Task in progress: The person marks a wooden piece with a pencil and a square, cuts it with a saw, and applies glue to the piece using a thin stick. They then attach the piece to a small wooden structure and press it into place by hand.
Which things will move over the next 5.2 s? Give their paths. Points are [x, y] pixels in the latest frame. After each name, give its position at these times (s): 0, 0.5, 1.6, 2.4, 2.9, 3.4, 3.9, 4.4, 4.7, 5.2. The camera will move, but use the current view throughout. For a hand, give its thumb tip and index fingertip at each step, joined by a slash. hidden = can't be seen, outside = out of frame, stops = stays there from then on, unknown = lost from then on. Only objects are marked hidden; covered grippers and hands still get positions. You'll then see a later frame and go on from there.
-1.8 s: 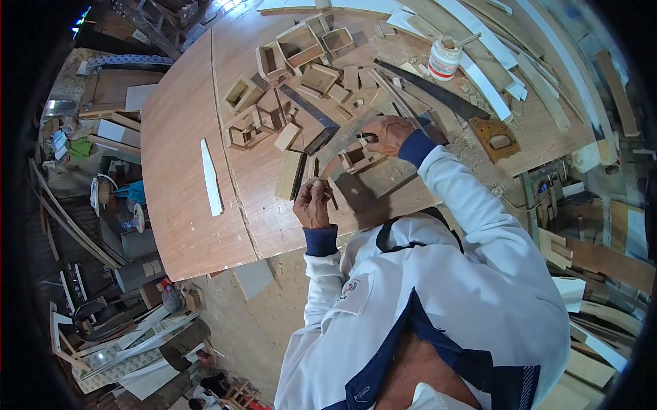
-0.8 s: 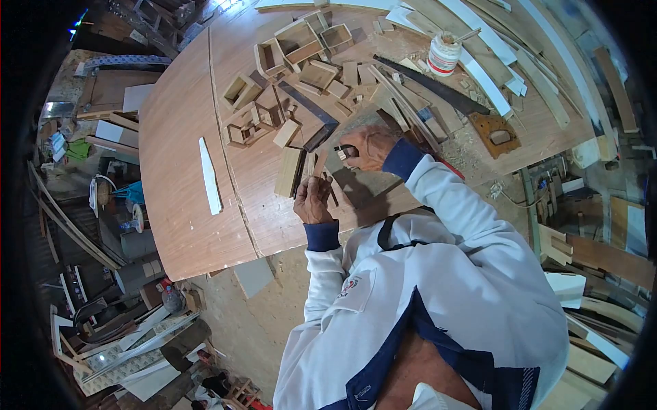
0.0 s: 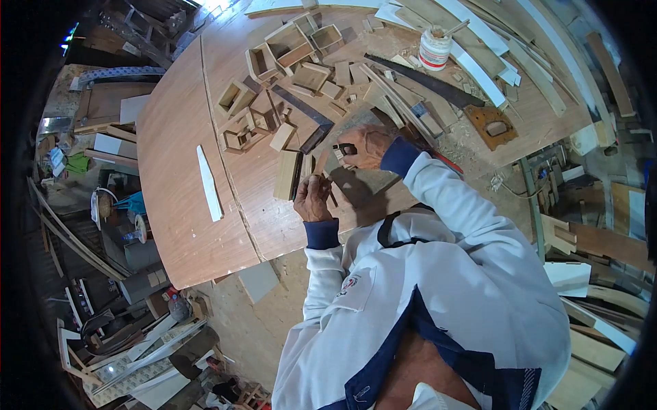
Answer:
dark green pencil: [345, 148] [388, 120] [388, 128] [389, 127] [389, 127] [381, 128] [413, 144] [413, 183] stops
thin reddish wooden strip: [320, 165] [321, 164] [324, 165] [324, 165] [324, 166] [323, 166] [338, 168] [375, 183] stops
small rectangular wooden frame structure: [347, 155] [360, 149] stops
left hand: [314, 178]/[315, 176] [313, 178]/[315, 177] [315, 177]/[317, 177] [316, 178]/[318, 178] [316, 178]/[317, 178] [315, 179]/[316, 178] [323, 180]/[327, 177] [367, 187]/[369, 184] [371, 188]/[373, 187] unknown
right hand: [344, 163]/[344, 147] [383, 130]/[383, 116] [385, 135]/[385, 127] [384, 136]/[382, 124] [383, 136]/[382, 125] [374, 134]/[387, 127] [418, 111]/[398, 132] [404, 175]/[395, 175] [399, 187]/[397, 182] [400, 183]/[397, 178]

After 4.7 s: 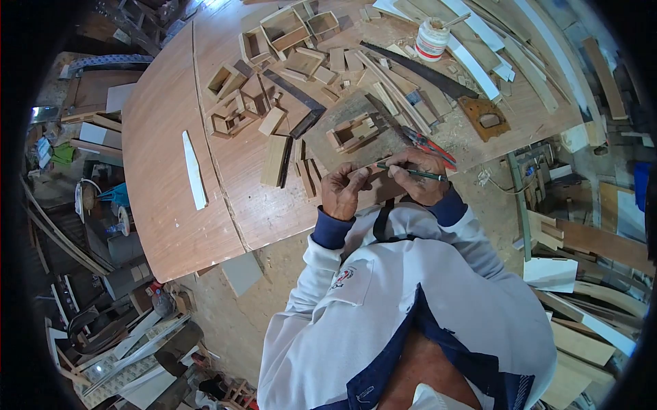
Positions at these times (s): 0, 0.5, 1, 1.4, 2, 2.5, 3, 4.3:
right hand: [396, 170]/[394, 165] [397, 166]/[393, 162] [398, 164]/[393, 160] [398, 167]/[393, 162] [399, 162]/[396, 160] [396, 164]/[397, 161] [396, 164]/[397, 163] [398, 167]/[389, 152]

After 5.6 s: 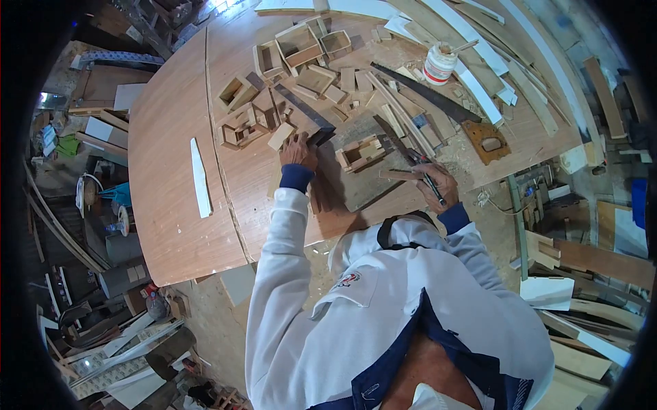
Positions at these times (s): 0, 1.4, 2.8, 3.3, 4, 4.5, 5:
dark green pencil: [428, 181] [432, 184] [411, 174] [403, 163] stops
thin reddish wooden strip: [403, 175] [405, 174] [377, 165] [376, 158] stops
small rectangular wooden frame structure: [361, 154] [359, 153] [279, 170] stops
left hand: [313, 146]/[304, 133] [358, 173]/[326, 138] [276, 202]/[241, 201] [332, 147]/[330, 136] [326, 132]/[318, 127] [325, 136]/[321, 124] [340, 151]/[336, 136]
right hand: [419, 183]/[417, 169] [426, 182]/[421, 169] [399, 170]/[395, 157] [393, 156]/[386, 143] stops

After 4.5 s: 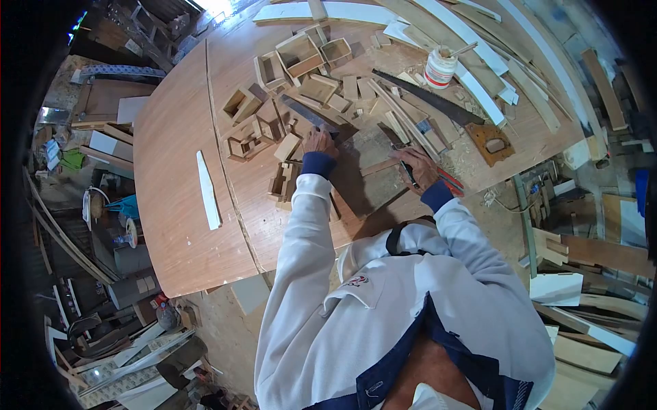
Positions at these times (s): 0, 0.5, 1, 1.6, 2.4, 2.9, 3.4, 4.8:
dark green pencil: [409, 171] [408, 173] [444, 184] [430, 193] [415, 206] [412, 207] [410, 209] [415, 212]
thin reddish wooden strip: [381, 166] [378, 167] [383, 170] [388, 174] [393, 163] stops
metal try square: [313, 118] [325, 125] [378, 140] [401, 163] [387, 181] [386, 180] [386, 182] [390, 185]
left hand: [331, 145]/[326, 134] [346, 160]/[342, 145] [391, 197]/[392, 178] [376, 179]/[371, 165] [377, 177]/[380, 166] [377, 178]/[381, 168] stops
right hand: [402, 169]/[392, 154] [401, 167]/[392, 154] [442, 167]/[432, 166] [419, 189]/[417, 191] [405, 212]/[406, 202] [405, 227]/[403, 204] [402, 229]/[400, 205] [407, 227]/[406, 214]

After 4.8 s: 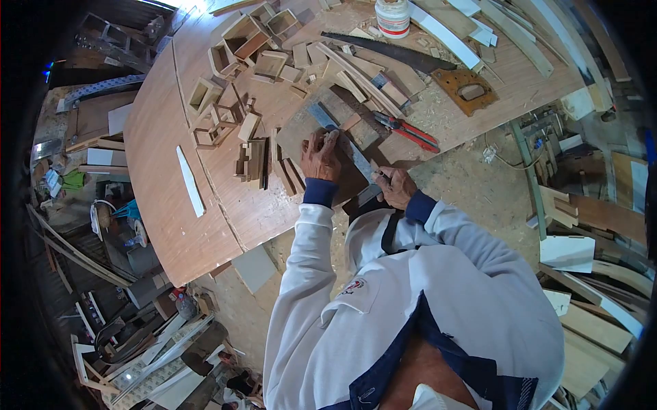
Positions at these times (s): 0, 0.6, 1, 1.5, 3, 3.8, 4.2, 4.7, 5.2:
dark green pencil: [383, 175] [383, 176] [384, 176] [412, 159] [362, 135] [363, 136] [394, 129] [392, 165] [378, 129]
metal try square: [350, 149] [350, 149] [350, 149] [350, 149] [349, 149] [348, 149] [349, 149] [354, 146] [343, 113]
left hand: [329, 148]/[338, 132] [328, 147]/[339, 132] [328, 147]/[339, 132] [329, 147]/[339, 133] [331, 146]/[338, 132] [328, 147]/[338, 133] [330, 147]/[339, 132] [329, 145]/[326, 125] [355, 165]/[347, 144]
right hand: [375, 192]/[373, 178] [373, 179]/[375, 178] [374, 176]/[375, 177] [406, 144]/[401, 152] [349, 134]/[349, 130] [350, 131]/[348, 128] [376, 133]/[381, 131] [378, 175]/[392, 168] [364, 135]/[378, 140]

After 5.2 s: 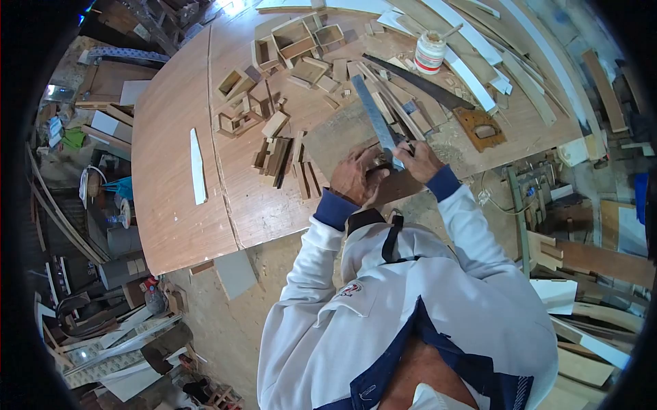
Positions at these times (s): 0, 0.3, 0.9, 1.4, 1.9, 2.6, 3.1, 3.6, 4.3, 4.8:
dark green pencil: [407, 148] [372, 142] [360, 148] [338, 159] [301, 171] hidden hidden hidden hidden hidden
metal try square: [380, 126] [344, 130] [301, 166] [306, 159] [296, 146] [302, 154] [302, 150] [303, 149] [311, 158] [311, 158]
left hand: [384, 173]/[380, 153] [352, 178]/[352, 160] [310, 208]/[309, 192] [313, 204]/[313, 186] [308, 187]/[300, 178] [311, 170]/[304, 165] [327, 166]/[311, 157] [331, 166]/[311, 158] [366, 158]/[365, 145] [371, 156]/[372, 149]
right hand: [394, 150]/[404, 157] [358, 151]/[367, 150] [353, 155]/[360, 152] [339, 165]/[345, 165] [302, 162]/[313, 160] [383, 131]/[387, 124] [394, 154]/[401, 146] [395, 157]/[401, 150] [440, 141]/[442, 136] [483, 144]/[487, 133]

